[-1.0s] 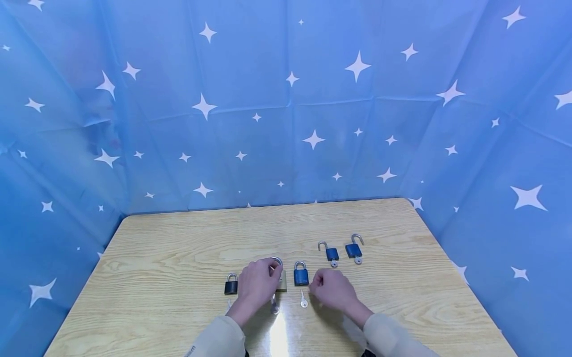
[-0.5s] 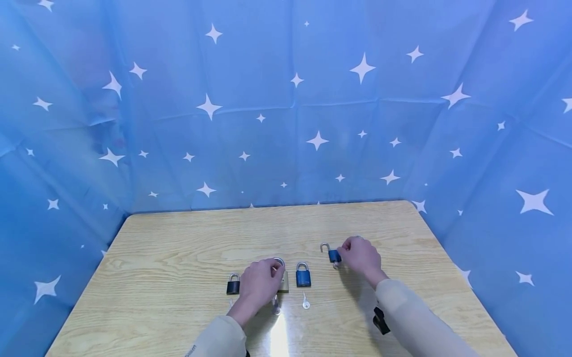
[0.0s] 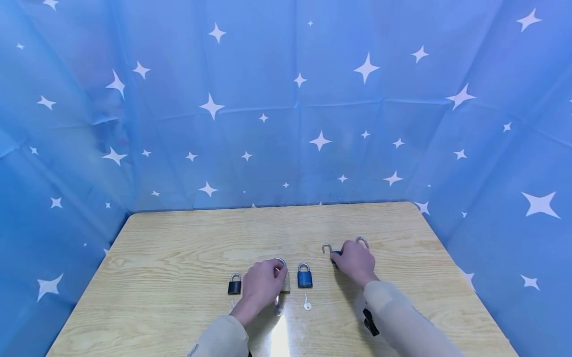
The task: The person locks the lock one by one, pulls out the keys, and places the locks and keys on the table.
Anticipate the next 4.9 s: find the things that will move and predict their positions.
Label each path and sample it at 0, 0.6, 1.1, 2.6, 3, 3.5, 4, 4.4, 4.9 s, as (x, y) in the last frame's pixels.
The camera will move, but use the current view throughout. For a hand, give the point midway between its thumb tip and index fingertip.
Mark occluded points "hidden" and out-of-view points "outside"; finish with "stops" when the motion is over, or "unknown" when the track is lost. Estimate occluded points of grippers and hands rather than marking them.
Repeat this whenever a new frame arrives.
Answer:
small blue padlock: (335, 255) (335, 255) (335, 256) (310, 267) stops
left hand: (293, 270) (295, 271) (296, 269) (313, 252) (315, 255) (316, 259) stops
right hand: (345, 259) (341, 262) (344, 263) (314, 270) stops

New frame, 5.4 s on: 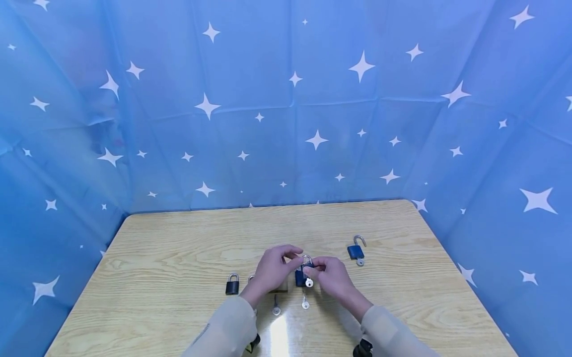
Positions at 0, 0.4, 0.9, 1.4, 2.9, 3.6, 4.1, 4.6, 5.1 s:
small blue padlock: (308, 266) (311, 262) (312, 262) (316, 262) (316, 262) (320, 269) (321, 274) stops
small silver key: (309, 282) (312, 277) (315, 277) (317, 277) (321, 290) (321, 291) (321, 292) (323, 293) (326, 296)
left hand: (311, 257) (313, 276) (323, 280) (326, 276) (328, 289) (329, 297) (331, 299) (333, 300) (335, 304)
right hand: (312, 269) (316, 264) (318, 263) (320, 262) (322, 259) (329, 269) (332, 277) stops

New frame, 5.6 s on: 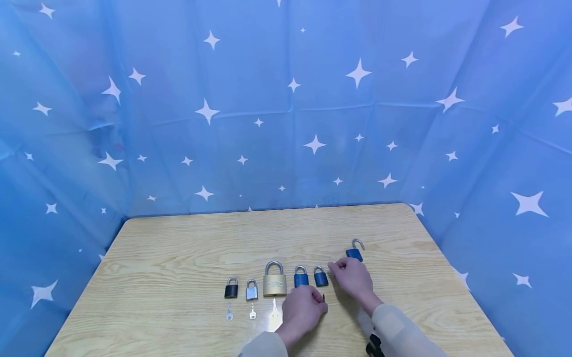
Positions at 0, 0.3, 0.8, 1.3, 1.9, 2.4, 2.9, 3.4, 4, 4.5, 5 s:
larger blue padlock: (354, 254) (354, 254) (351, 250) (352, 255) (353, 254) (350, 256) (345, 258) (335, 256) (300, 274) stops
left hand: (332, 307) (331, 305) (331, 303) (331, 301) (312, 295) (306, 295) (302, 288) (297, 277) (300, 248) (304, 252) (302, 253)
right hand: (339, 269) (345, 263) (354, 256) (364, 256) (362, 259) (359, 261) (354, 264) (342, 261) (306, 274) stops

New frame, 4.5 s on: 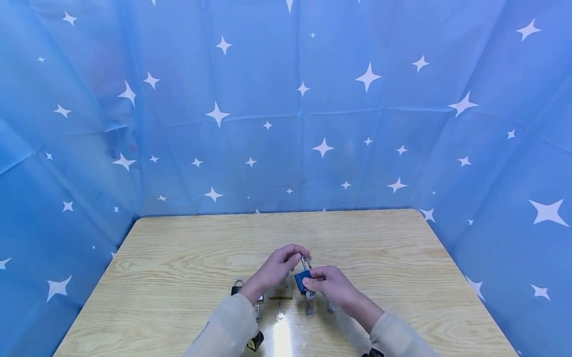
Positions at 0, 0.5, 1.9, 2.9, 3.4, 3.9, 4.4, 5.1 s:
left hand: (311, 255) (308, 256) (313, 259) (313, 264) (305, 274) (314, 288) stops

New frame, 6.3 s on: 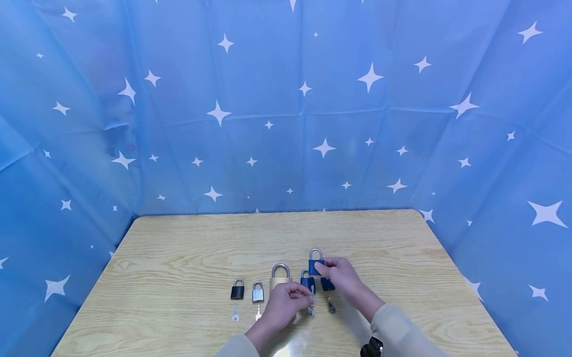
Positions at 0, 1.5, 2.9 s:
larger blue padlock: (316, 266) (346, 281) (348, 282)
small silver key: (311, 297) (339, 301) hidden
left hand: (321, 299) (347, 308) (358, 309)
right hand: (323, 265) (361, 284) (366, 274)

